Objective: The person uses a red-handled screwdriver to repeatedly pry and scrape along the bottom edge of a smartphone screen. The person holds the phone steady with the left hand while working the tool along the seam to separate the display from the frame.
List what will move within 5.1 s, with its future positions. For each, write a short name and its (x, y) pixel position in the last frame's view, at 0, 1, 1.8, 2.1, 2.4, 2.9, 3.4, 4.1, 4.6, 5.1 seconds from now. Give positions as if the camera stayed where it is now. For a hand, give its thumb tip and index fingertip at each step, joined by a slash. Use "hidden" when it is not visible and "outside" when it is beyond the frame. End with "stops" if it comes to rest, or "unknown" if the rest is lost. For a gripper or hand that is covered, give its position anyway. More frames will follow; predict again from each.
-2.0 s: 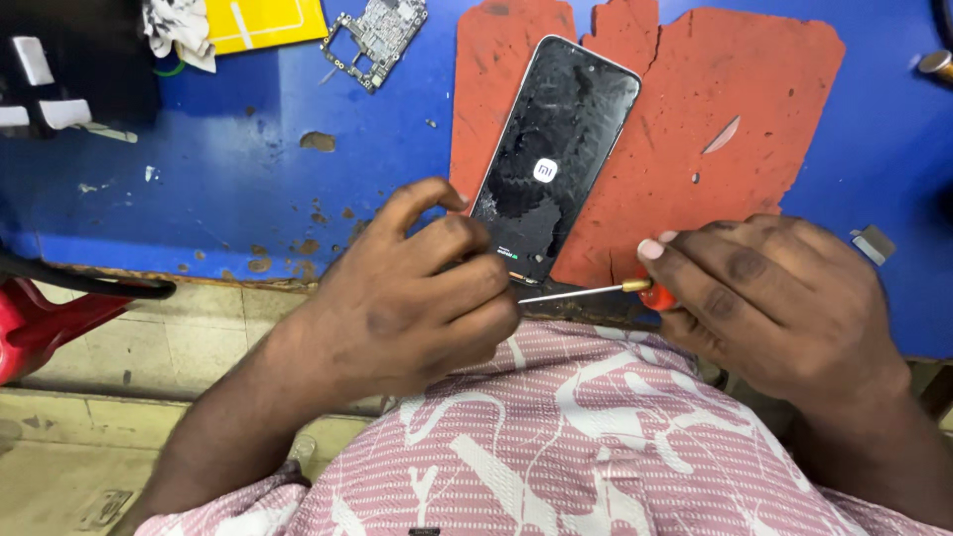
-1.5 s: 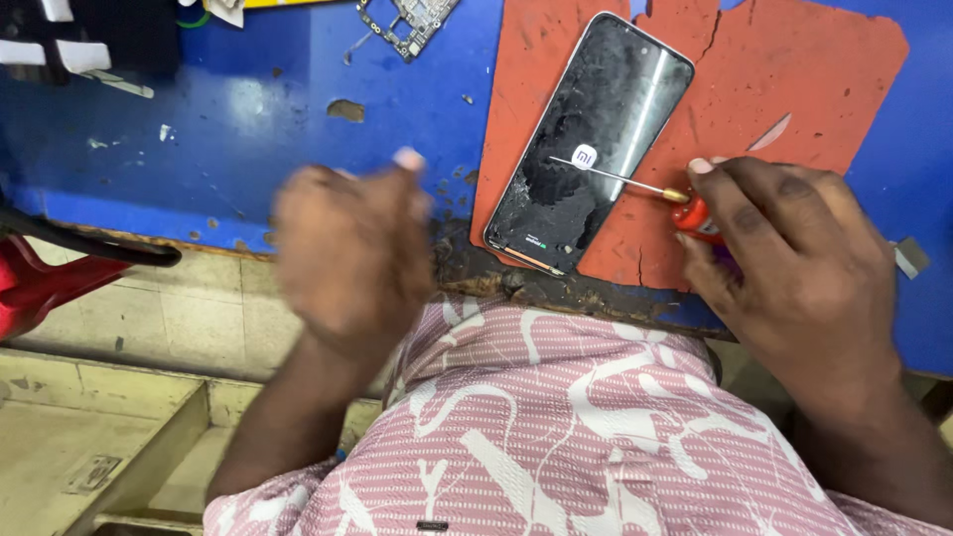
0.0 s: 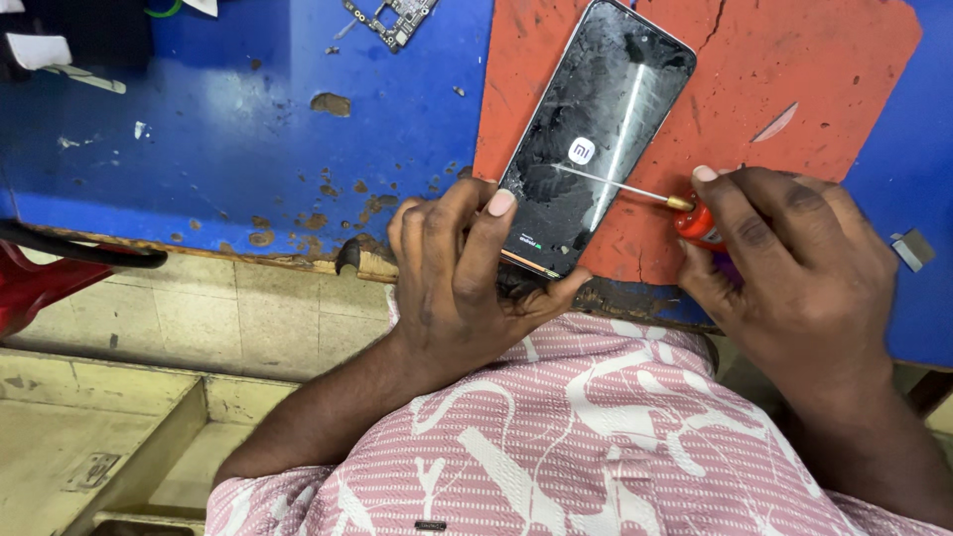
red-handled screwdriver tool: (692, 219) (667, 220) (656, 228) (651, 235) (648, 241) (650, 228) (642, 235) (639, 247) stops
left hand: (581, 275)/(503, 207) (585, 275)/(501, 210) (586, 280)/(499, 217) (579, 277)/(499, 218) (578, 275)/(500, 210) (580, 277)/(496, 214) (579, 280)/(496, 214) (573, 278)/(490, 221) (571, 277)/(486, 225) (573, 279)/(498, 217)
right hand: (684, 240)/(705, 176) (657, 245)/(679, 179) (651, 247)/(665, 186) (644, 255)/(660, 195) (648, 259)/(655, 198) (647, 251)/(659, 182) (638, 260)/(651, 194) (641, 267)/(645, 203) stops

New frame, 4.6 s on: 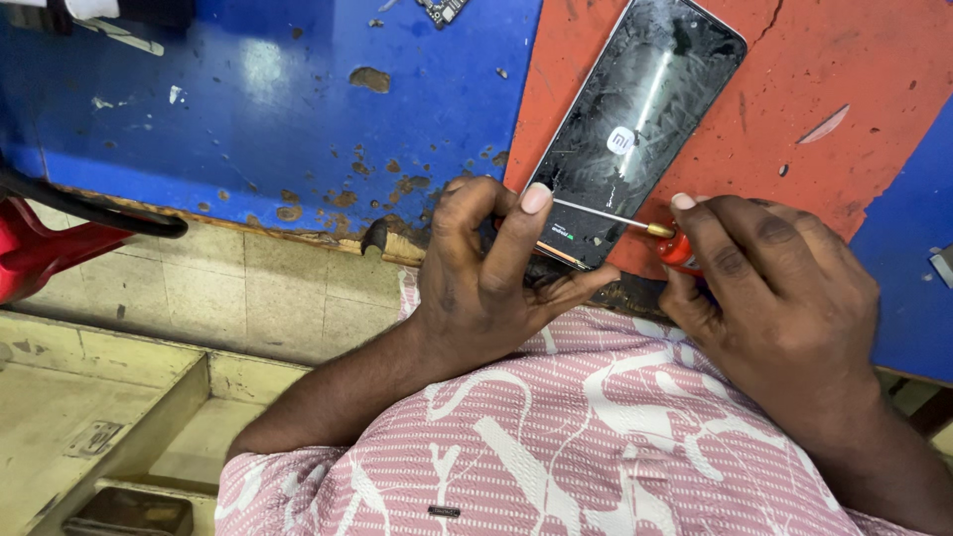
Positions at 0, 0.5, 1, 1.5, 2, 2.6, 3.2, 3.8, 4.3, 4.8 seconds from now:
right hand: (675, 264)/(685, 200) (672, 264)/(682, 198) (672, 266)/(680, 200) (671, 264)/(677, 200) (667, 265)/(675, 204) (666, 272)/(671, 204) (662, 272)/(671, 209) (666, 273)/(672, 212) (661, 276)/(671, 215) (661, 279)/(671, 217)

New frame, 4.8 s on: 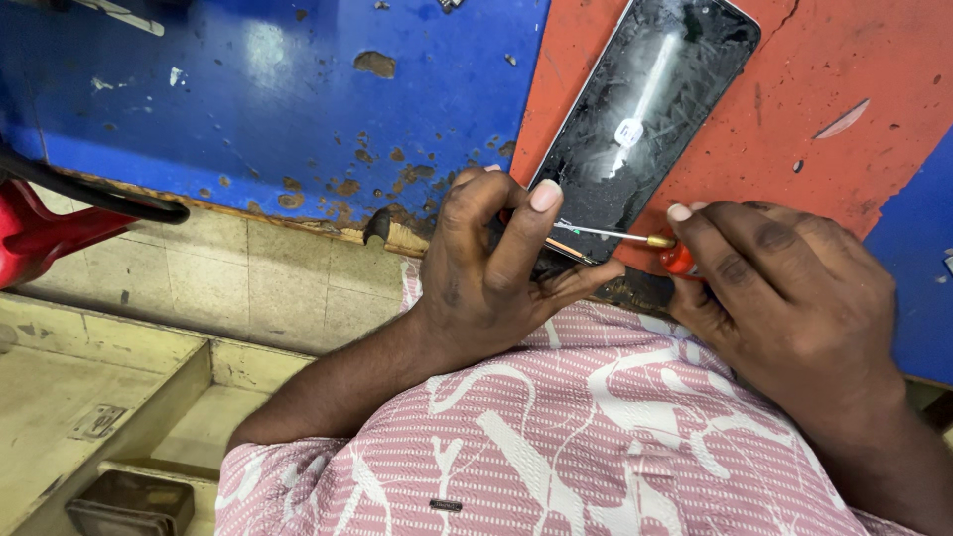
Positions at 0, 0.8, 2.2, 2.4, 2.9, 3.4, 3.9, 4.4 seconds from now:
black smartphone with Mi logo: (636, 122) (639, 125) (625, 110) stops
red-handled screwdriver tool: (676, 256) (742, 266) (663, 242) (658, 243) (656, 248) (661, 252) stops
left hand: (618, 268)/(557, 193) (616, 286)/(623, 222) (545, 230)/(522, 157) (555, 230)/(521, 143) (560, 233)/(520, 142) stops
right hand: (670, 274)/(683, 211) (734, 289)/(759, 229) (667, 269)/(672, 203) (665, 266)/(666, 199) (667, 271)/(662, 206) (670, 270)/(667, 210) stops

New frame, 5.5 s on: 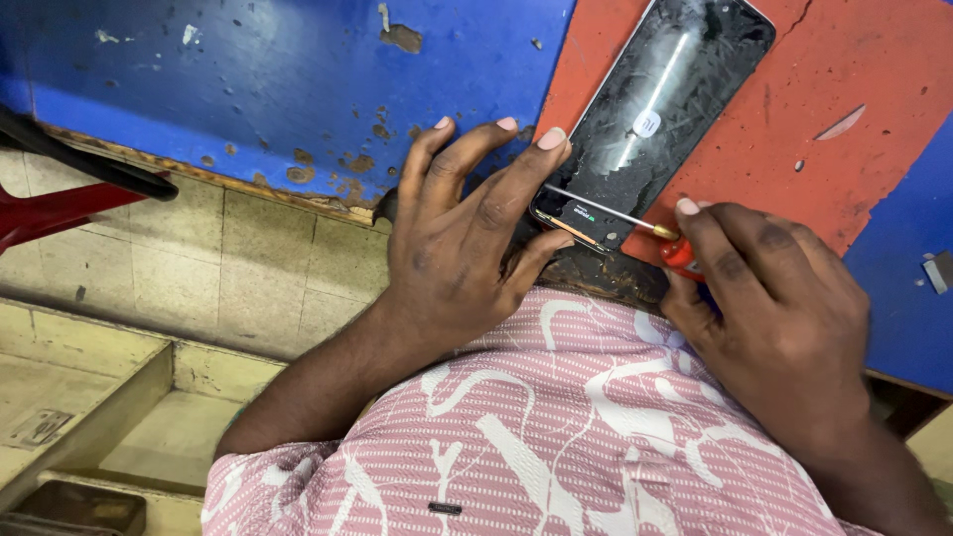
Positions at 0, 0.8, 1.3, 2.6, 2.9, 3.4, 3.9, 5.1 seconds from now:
red-handled screwdriver tool: (677, 250) (690, 257) (689, 258) (707, 310) (702, 320) (702, 334) (834, 251) (759, 230)
left hand: (576, 238)/(548, 147) (574, 237)/(548, 145) (572, 236)/(543, 145) (575, 324)/(556, 307) (550, 344)/(537, 329) (535, 375)/(531, 350) (503, 181)/(467, 181) (626, 256)/(593, 159)
right hand: (679, 277)/(693, 210) (690, 278)/(698, 213) (691, 277)/(699, 216) (690, 348)/(692, 296) (704, 347)/(690, 315) (717, 355)/(696, 327) (819, 262)/(865, 201) (751, 252)/(781, 186)

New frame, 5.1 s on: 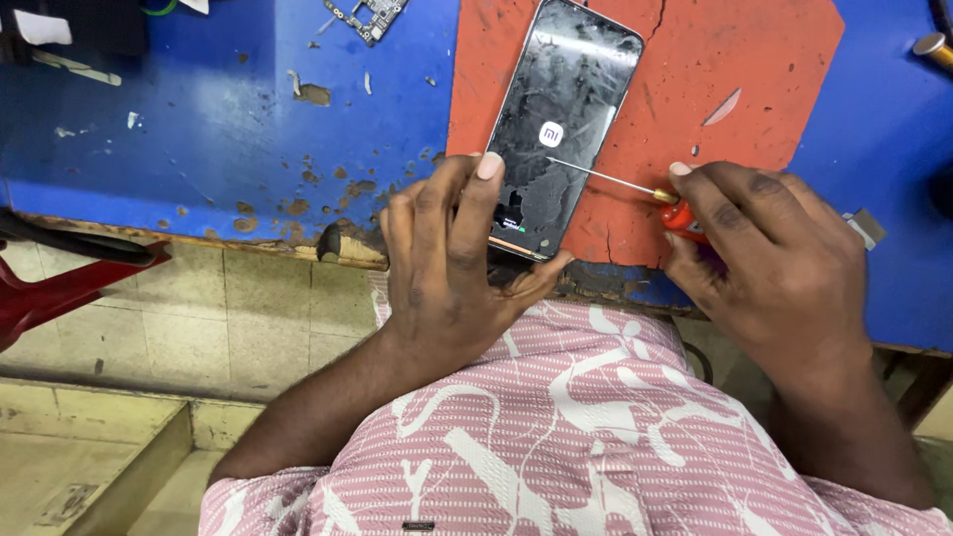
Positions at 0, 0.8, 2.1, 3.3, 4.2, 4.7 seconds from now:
red-handled screwdriver tool: (677, 213) (680, 218) (677, 238) (673, 248) (673, 257) (671, 259)
right hand: (678, 235)/(684, 169) (677, 237)/(685, 177) (679, 253)/(677, 197) (673, 262)/(672, 211) (674, 274)/(677, 219) (676, 279)/(674, 224)

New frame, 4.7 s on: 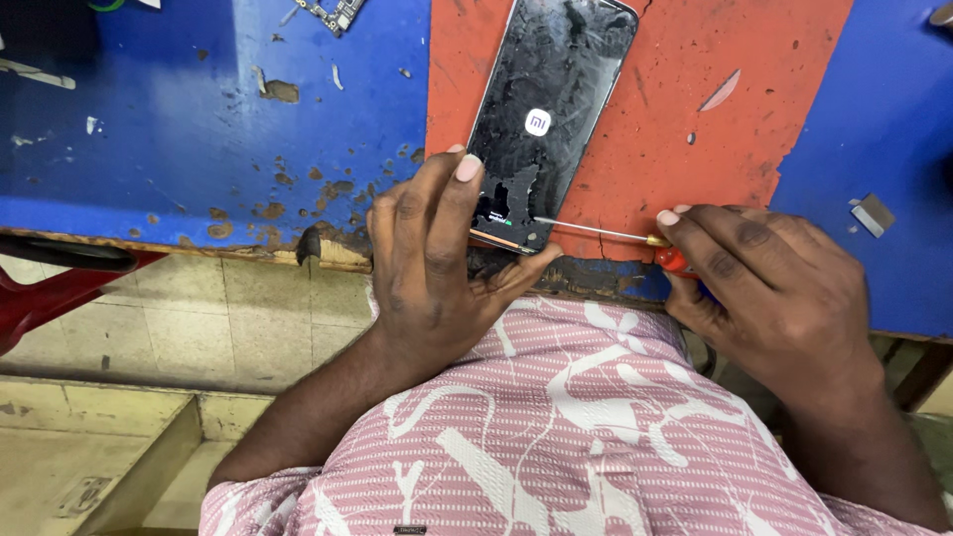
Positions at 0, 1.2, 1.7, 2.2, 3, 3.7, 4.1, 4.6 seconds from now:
black smartphone with Mi logo: (542, 115) (539, 123) (537, 122) (539, 120) (578, 107) (578, 107) (571, 116) (563, 122)
red-handled screwdriver tool: (670, 256) (667, 267) (669, 262) (675, 265) (664, 302) (802, 192) (847, 160) (791, 173)
left hand: (555, 254)/(472, 181) (553, 248)/(470, 179) (554, 248)/(470, 183) (551, 251)/(475, 174) (508, 357)/(492, 335) (369, 106)/(390, 55) (568, 214)/(541, 102) (563, 222)/(539, 154)
right hand: (676, 276)/(673, 219) (672, 281)/(668, 232) (667, 271)/(668, 226) (674, 281)/(681, 229) (664, 330)/(663, 297) (763, 211)/(821, 127) (802, 184)/(881, 107) (759, 196)/(811, 132)

